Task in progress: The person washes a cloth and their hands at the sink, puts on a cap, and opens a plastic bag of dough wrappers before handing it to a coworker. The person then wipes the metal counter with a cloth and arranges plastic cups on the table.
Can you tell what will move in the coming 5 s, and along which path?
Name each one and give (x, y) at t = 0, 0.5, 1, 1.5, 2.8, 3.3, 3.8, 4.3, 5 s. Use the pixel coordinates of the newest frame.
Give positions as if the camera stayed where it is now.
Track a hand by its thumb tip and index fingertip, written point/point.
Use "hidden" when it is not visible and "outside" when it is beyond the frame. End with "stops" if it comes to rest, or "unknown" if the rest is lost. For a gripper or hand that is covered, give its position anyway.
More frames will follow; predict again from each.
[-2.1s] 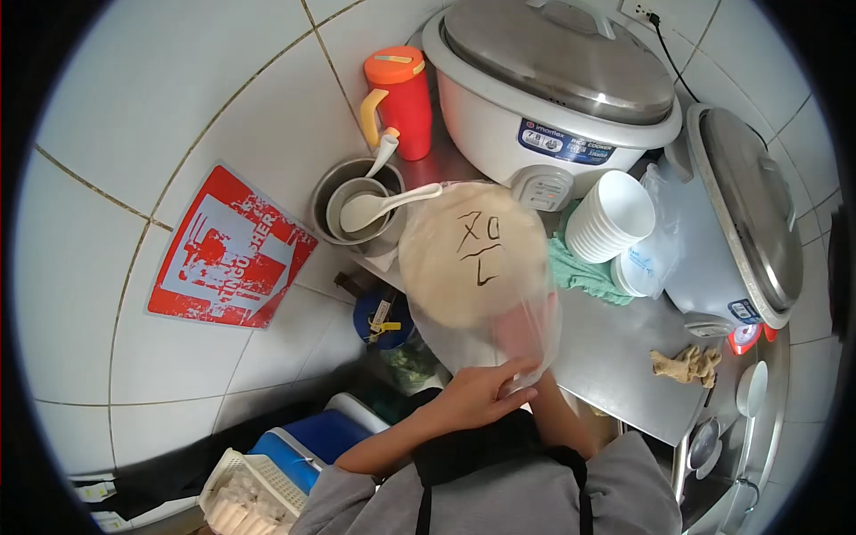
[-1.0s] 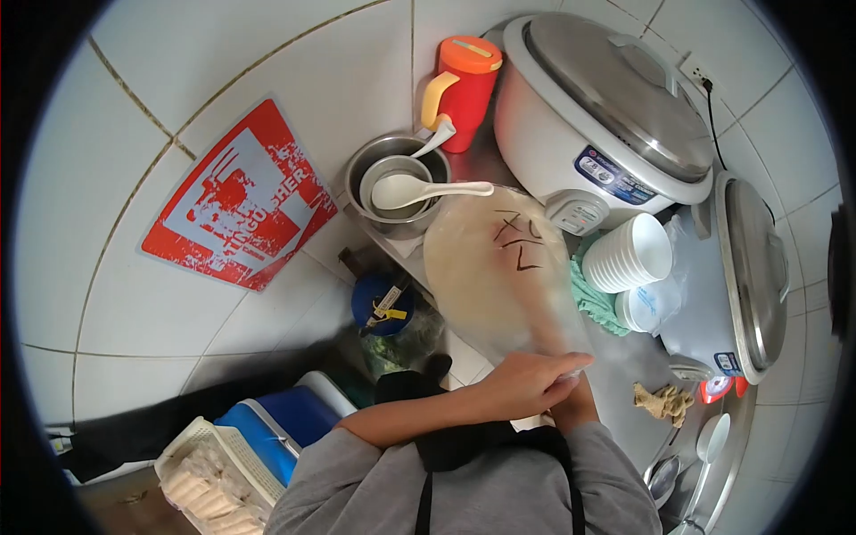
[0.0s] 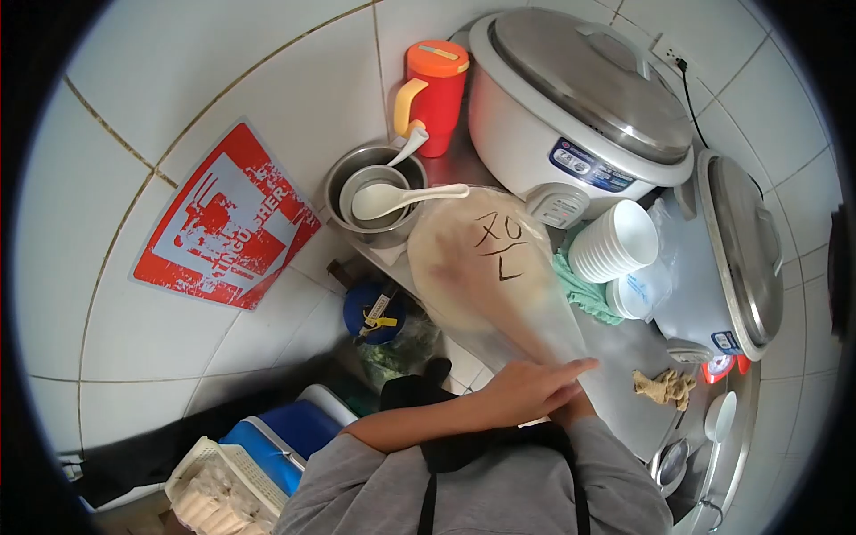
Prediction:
plastic bag of round dough wrappers: (483, 263) (493, 267) (486, 273) (512, 313) (552, 342) (558, 351) (541, 341) (559, 352) (561, 362)
left hand: (577, 392)/(594, 361) (550, 408)/(567, 375) (456, 344)/(465, 335) (529, 431)/(519, 429) (551, 400)/(587, 390) (537, 387)/(549, 378) (561, 399)/(584, 389) (562, 399)/(579, 395) (563, 404)/(573, 398)

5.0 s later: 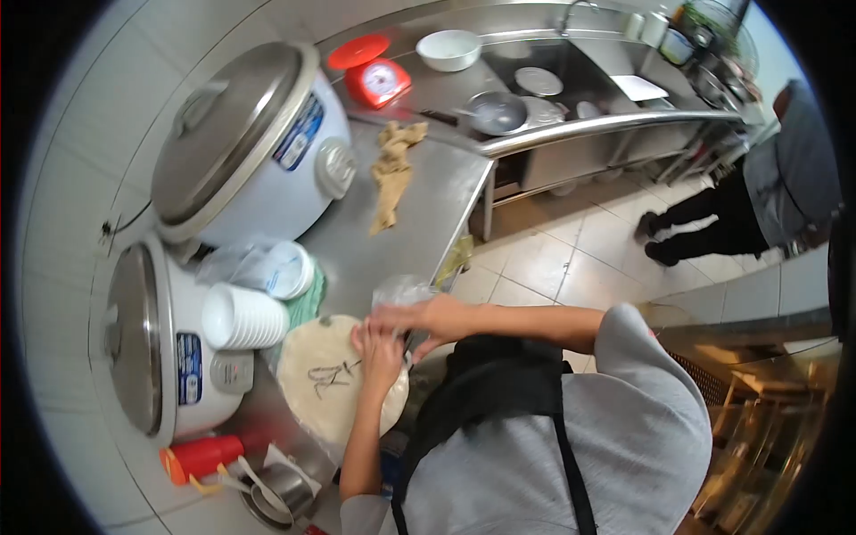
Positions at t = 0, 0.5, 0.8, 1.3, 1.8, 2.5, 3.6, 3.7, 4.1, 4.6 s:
left hand: (399, 337)/(391, 326) (397, 344)/(389, 335) (390, 344)/(387, 337) (387, 345)/(386, 344) (388, 352)/(387, 348) (392, 354)/(398, 347) (364, 318)/(365, 315) (368, 308)/(368, 308) (376, 308)/(373, 303) (368, 310)/(373, 312)
right hand: (411, 343)/(382, 314) (432, 325)/(438, 321) (428, 346)/(428, 356) (344, 395)/(342, 417) (355, 359)/(350, 352) (407, 329)/(409, 331) (401, 353)/(400, 342) (384, 332)/(384, 318) (383, 314)/(381, 306) (384, 314)/(378, 302)

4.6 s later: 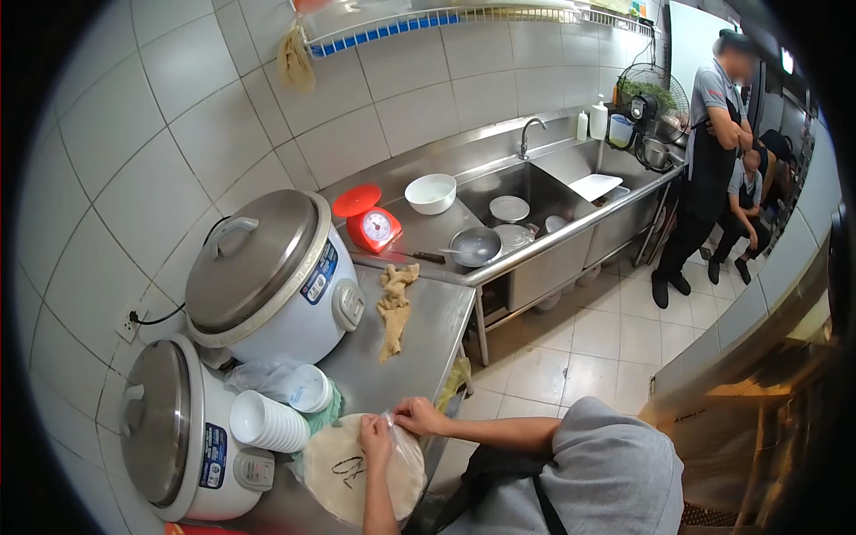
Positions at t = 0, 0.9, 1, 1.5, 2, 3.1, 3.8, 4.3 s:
plastic bag of round dough wrappers: (358, 468) (360, 471) (361, 470) (361, 470) (364, 469) (364, 473) (456, 409) (619, 272)
left hand: (382, 420)/(387, 422) (386, 416)/(384, 424) (389, 418)/(386, 420) (397, 415)/(392, 412) (403, 418)/(399, 415) (357, 497)/(332, 494) (370, 449)/(389, 417) (559, 238)/(586, 233)
right hand: (397, 421)/(391, 412) (401, 422)/(397, 414) (403, 421)/(399, 413) (401, 412)/(396, 402) (413, 418)/(404, 414) (370, 436)/(375, 435) (508, 369)/(491, 384) (663, 280)/(639, 279)

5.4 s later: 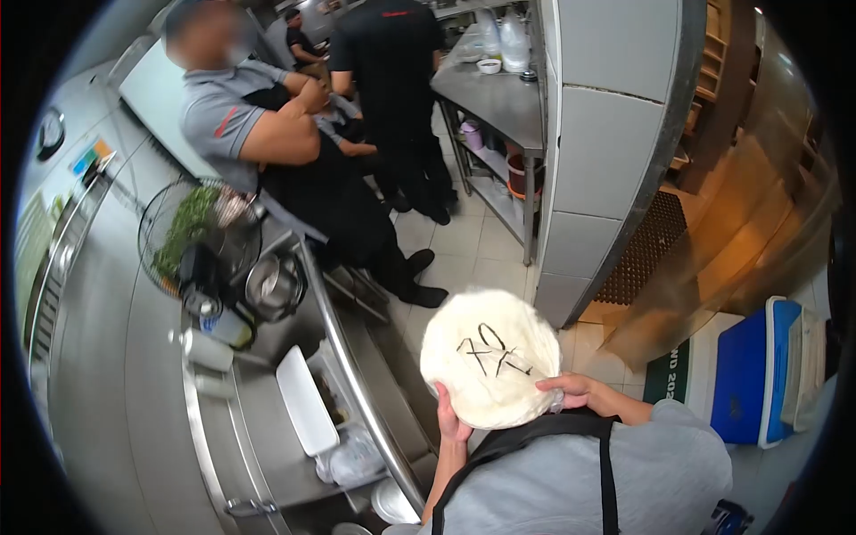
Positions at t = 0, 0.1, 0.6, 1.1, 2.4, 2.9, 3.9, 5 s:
plastic bag of round dough wrappers: (491, 358) (480, 314) (476, 236) (423, 115) (393, 91) (424, 95) (446, 31) hidden
left hand: (436, 383)/(462, 364) (414, 344)/(447, 325) (428, 253)/(458, 257) (391, 136)/(405, 136) (386, 91)/(386, 97) (410, 100)/(415, 100) (450, 36)/(452, 37) (443, 15)/(447, 13)
right hand: (537, 385)/(519, 381) (526, 363)/(507, 355) (478, 250)/(470, 253) (462, 121)/(458, 128) (448, 70)/(455, 66) (441, 76)/(447, 71) (437, 73)/(446, 73) (328, 90)/(314, 84)

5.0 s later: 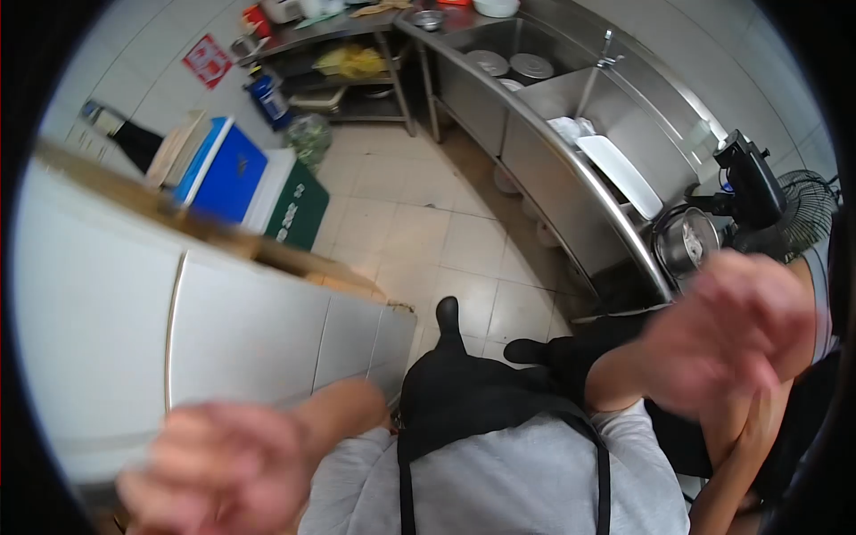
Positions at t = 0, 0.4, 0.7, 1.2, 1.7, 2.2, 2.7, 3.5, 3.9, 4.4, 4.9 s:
tan wiping cloth: (379, 7) (379, 7) (379, 7) (379, 7) (378, 9) (415, 6) (391, 10) (278, 52) (336, 20) (387, 13) (390, 11)

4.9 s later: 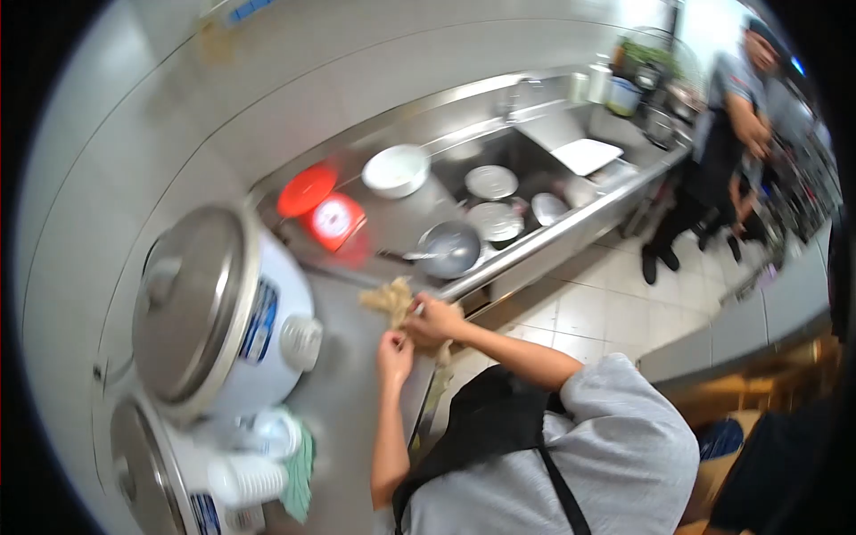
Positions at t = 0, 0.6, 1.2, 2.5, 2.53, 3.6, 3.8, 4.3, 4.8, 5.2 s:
tan wiping cloth: (399, 308) (384, 309) (395, 351) (330, 293) (326, 291) hidden hidden hidden hidden hidden
clear bag of white plastic lids: (267, 433) (267, 433) (267, 433) (267, 433) (267, 433) (267, 433) (267, 433) (268, 444) (274, 438) (260, 451)
left hand: (408, 336)/(400, 339) (332, 344)/(327, 328) (408, 388)/(397, 369) (397, 439)/(372, 426) (397, 442)/(372, 429) (301, 496)/(290, 494) (295, 490)/(286, 489) (374, 511)/(346, 509) (372, 530)/(345, 527) (389, 522)/(375, 516)
right hand: (408, 325)/(416, 313) (393, 287)/(381, 277) (550, 249)/(579, 194) (349, 309)/(339, 299) (344, 305)/(335, 295) (333, 408)/(319, 408) (319, 454)/(305, 450) (256, 451)/(237, 439) (238, 446)/(219, 436) (338, 450)/(320, 447)

